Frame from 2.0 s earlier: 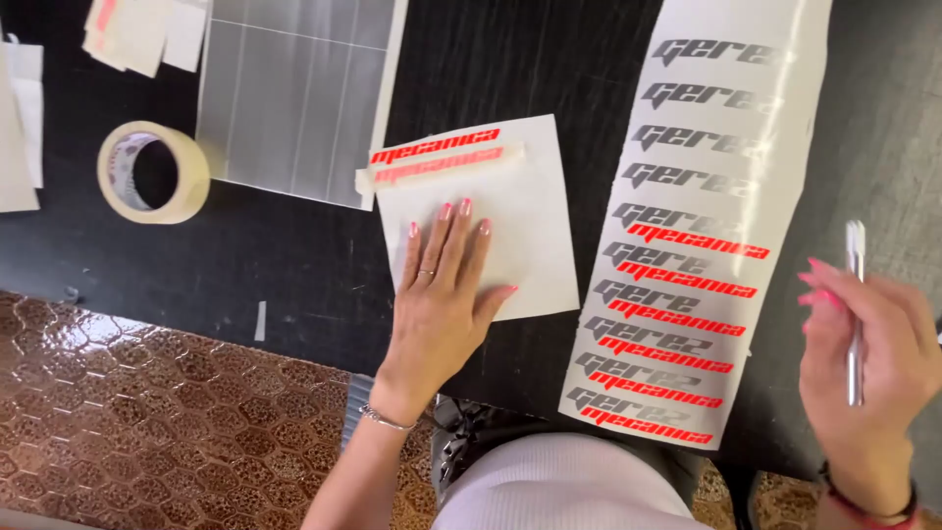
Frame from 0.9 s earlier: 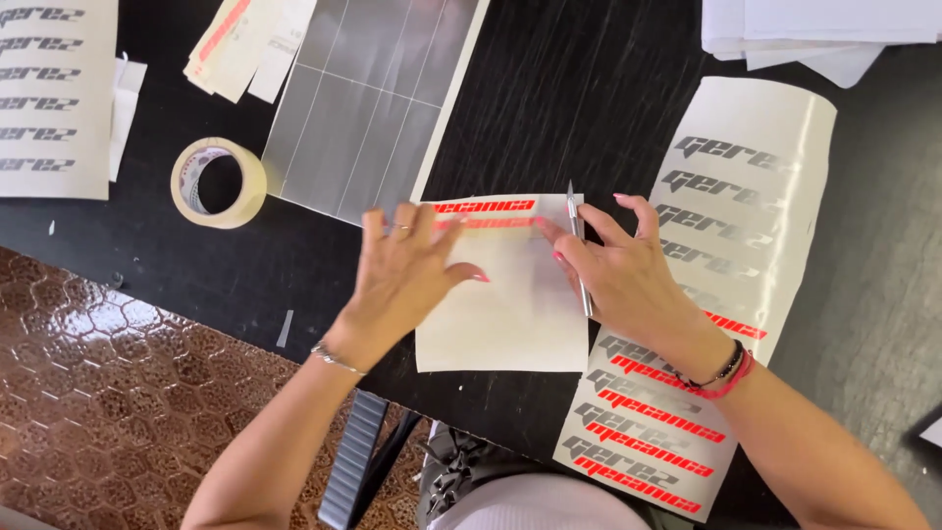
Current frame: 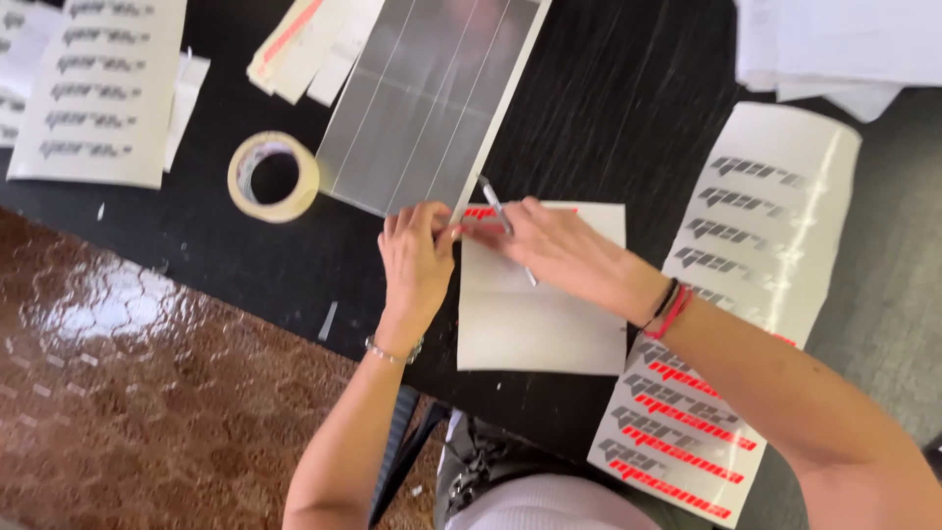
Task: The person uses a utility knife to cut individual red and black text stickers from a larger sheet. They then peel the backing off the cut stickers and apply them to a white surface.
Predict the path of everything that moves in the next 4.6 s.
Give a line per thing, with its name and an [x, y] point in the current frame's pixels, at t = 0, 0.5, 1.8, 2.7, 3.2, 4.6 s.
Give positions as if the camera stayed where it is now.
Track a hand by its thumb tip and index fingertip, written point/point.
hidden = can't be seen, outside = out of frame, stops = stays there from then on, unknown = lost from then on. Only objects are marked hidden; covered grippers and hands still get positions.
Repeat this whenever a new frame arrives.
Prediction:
silver craft knife: [508, 230] [522, 233] [505, 228] [631, 239] [586, 250] [583, 256]
transfer tape strip with red mecanica sticker: [508, 230] [508, 230] [509, 231] [523, 232] stops
left hand: [459, 232]/[448, 218] [446, 228]/[430, 194] [460, 228]/[453, 224] [468, 237]/[456, 232] [463, 236]/[459, 243] [482, 233]/[474, 230]
right hand: [520, 244]/[503, 243] [545, 234]/[476, 220] [529, 240]/[477, 231] [647, 250]/[596, 240] [595, 266]/[560, 250] [592, 275]/[560, 251]

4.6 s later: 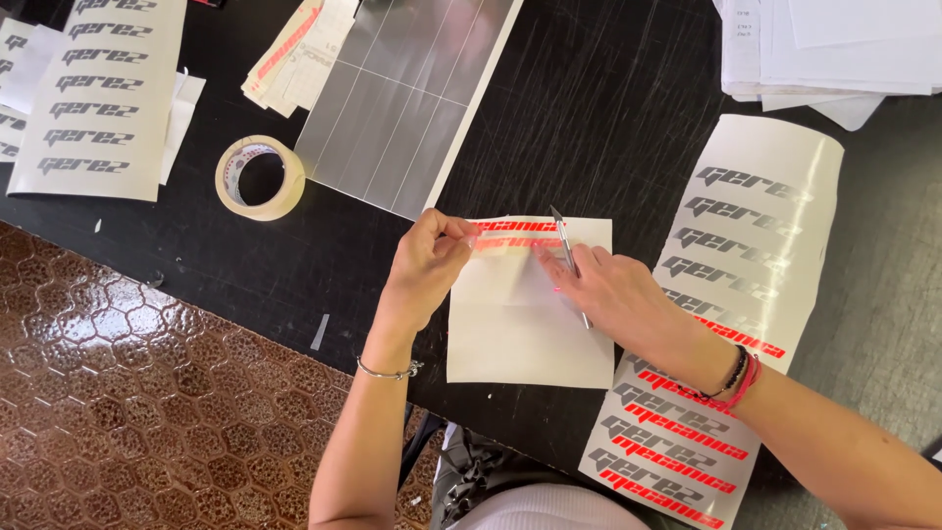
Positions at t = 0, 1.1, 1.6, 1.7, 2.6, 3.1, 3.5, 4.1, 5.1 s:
silver craft knife: [570, 265] [542, 245] [557, 248] [578, 248] [610, 259] [590, 255] [593, 253] [609, 247] [688, 183]
transfer tape strip with red mecanica sticker: [512, 244] [502, 244] [505, 243] [509, 241] [521, 238] [515, 238] [515, 239] [521, 239] [738, 390]
left hand: [468, 243]/[460, 241] [460, 243]/[455, 237] [453, 237]/[452, 235] [449, 239]/[451, 234] [466, 221]/[475, 222] [468, 229]/[474, 230] [468, 233]/[465, 231] [477, 241]/[469, 244] [719, 420]/[715, 420]
right hand: [579, 283]/[546, 260] [553, 255]/[539, 262] [566, 256]/[551, 261] [587, 259]/[563, 259] [617, 270]/[576, 256] [601, 266]/[559, 251] [605, 268]/[561, 254] [595, 270]/[582, 253] [765, 395]/[753, 358]

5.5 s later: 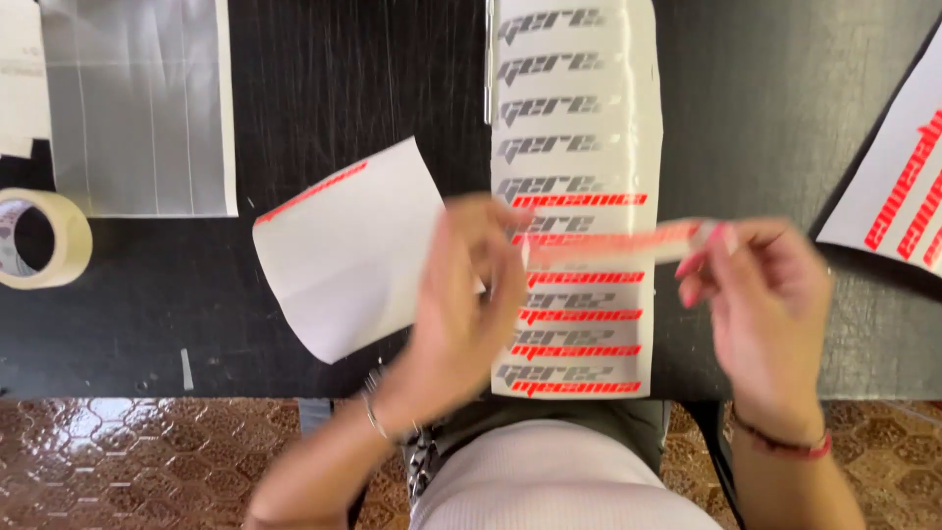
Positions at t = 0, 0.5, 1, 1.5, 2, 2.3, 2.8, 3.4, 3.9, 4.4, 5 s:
transfer tape strip with red mecanica sticker: [609, 244] [603, 165] [591, 177] stops
left hand: [508, 250]/[513, 248] [519, 161]/[517, 165] [512, 153]/[515, 147] [506, 156]/[501, 171] [512, 151]/[500, 161] [516, 145]/[499, 160] stops
right hand: [719, 243]/[712, 242] [685, 135]/[695, 156] [666, 162]/[684, 174] [660, 158]/[678, 174] stops

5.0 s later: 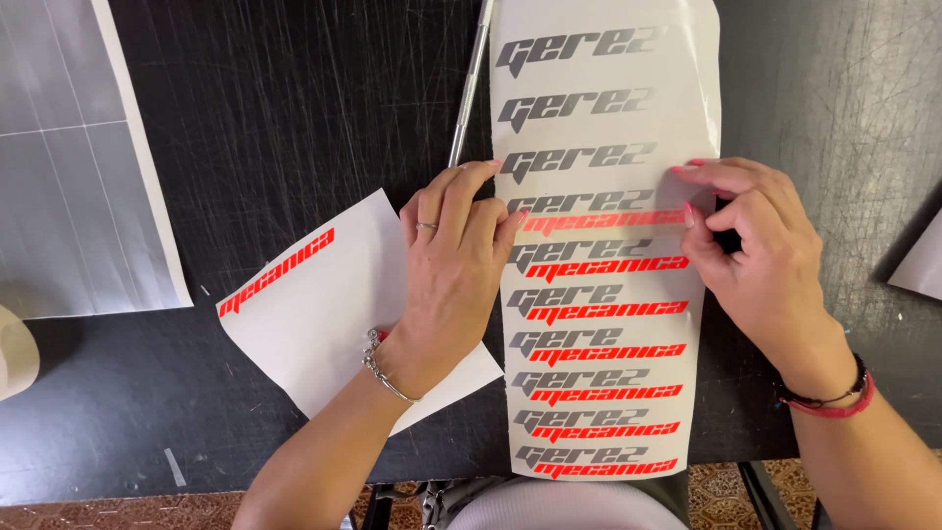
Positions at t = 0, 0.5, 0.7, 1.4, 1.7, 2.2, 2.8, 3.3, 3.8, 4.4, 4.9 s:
left hand: [515, 208]/[496, 226] [516, 208]/[497, 223] [515, 208]/[496, 223] [514, 207]/[495, 225] [513, 209]/[495, 225] [511, 211]/[493, 229] [510, 209]/[492, 224] [511, 213]/[493, 230] [511, 213]/[495, 225] [516, 248]/[489, 244] [518, 248]/[515, 257]
right hand: [696, 203]/[723, 236] [697, 201]/[722, 234] [697, 201]/[722, 234] [697, 203]/[723, 236] [697, 206]/[724, 228] [729, 217]/[773, 198] [620, 262]/[616, 229] [568, 277]/[558, 220] [548, 283]/[529, 255] [565, 234]/[558, 227] [559, 241]/[526, 229]

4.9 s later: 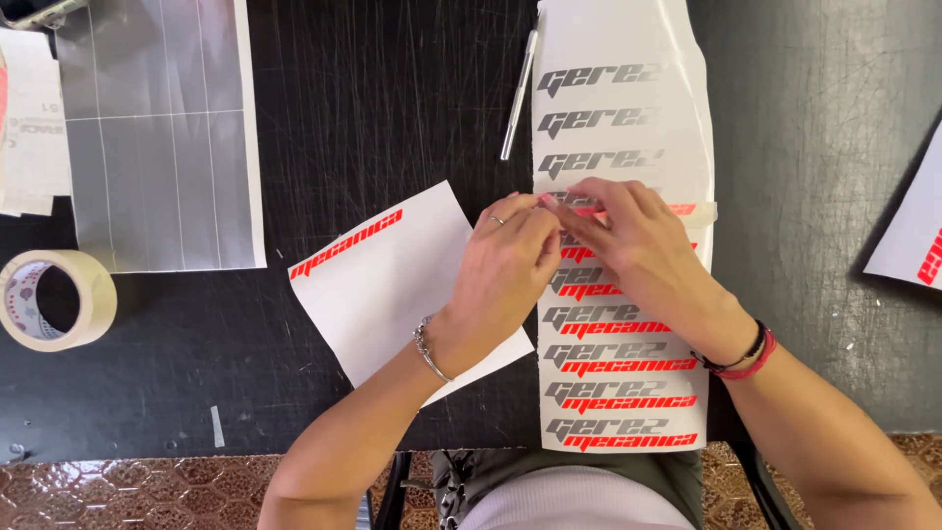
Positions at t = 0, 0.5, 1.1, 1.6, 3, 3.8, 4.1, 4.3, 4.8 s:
small white backing sheet with red lettering: [409, 291] [409, 291] [382, 228] [359, 143] stops
transfer tape strip with red mecanica sticker: [627, 212] [632, 215] [635, 217] [633, 216] [640, 216] [650, 200] [652, 200] [651, 199] [660, 197]
left hand: [555, 227]/[554, 233] [530, 276]/[544, 181] [492, 317]/[411, 241] [561, 236]/[557, 194] [567, 266]/[563, 204] [574, 296]/[578, 225] [575, 290]/[578, 224] [577, 287]/[575, 226] [587, 285]/[604, 216]
right hand: [591, 221]/[564, 209] [605, 223]/[561, 199] [607, 228]/[557, 220] [592, 257]/[560, 223] [607, 252]/[573, 231] [636, 255]/[595, 232] [640, 259]/[603, 232] [647, 257]/[610, 232] [649, 258]/[623, 239]

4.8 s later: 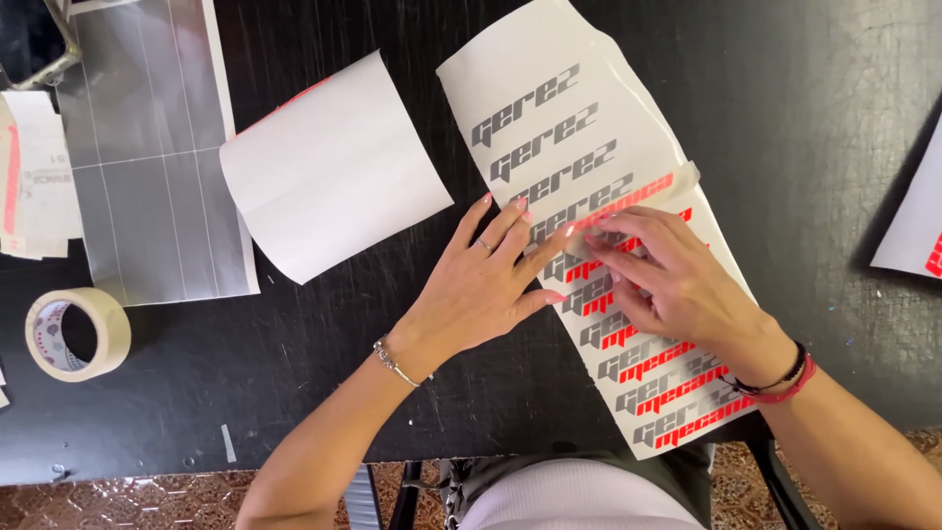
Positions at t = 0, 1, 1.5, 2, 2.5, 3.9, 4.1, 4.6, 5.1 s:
left hand: [560, 294]/[570, 226] [563, 284]/[564, 229] [564, 285]/[563, 228] [565, 292]/[566, 225] [568, 289]/[563, 224] [572, 300]/[572, 222] [571, 302]/[570, 227] [578, 261]/[569, 211] [583, 274]/[586, 221]
right hand: [619, 264]/[591, 247] [605, 238]/[628, 237] [572, 247]/[602, 245] [598, 241]/[599, 241] [603, 249]/[612, 258] [622, 248]/[629, 255] [628, 238]/[635, 253] [619, 239]/[633, 226] [632, 240]/[639, 233]

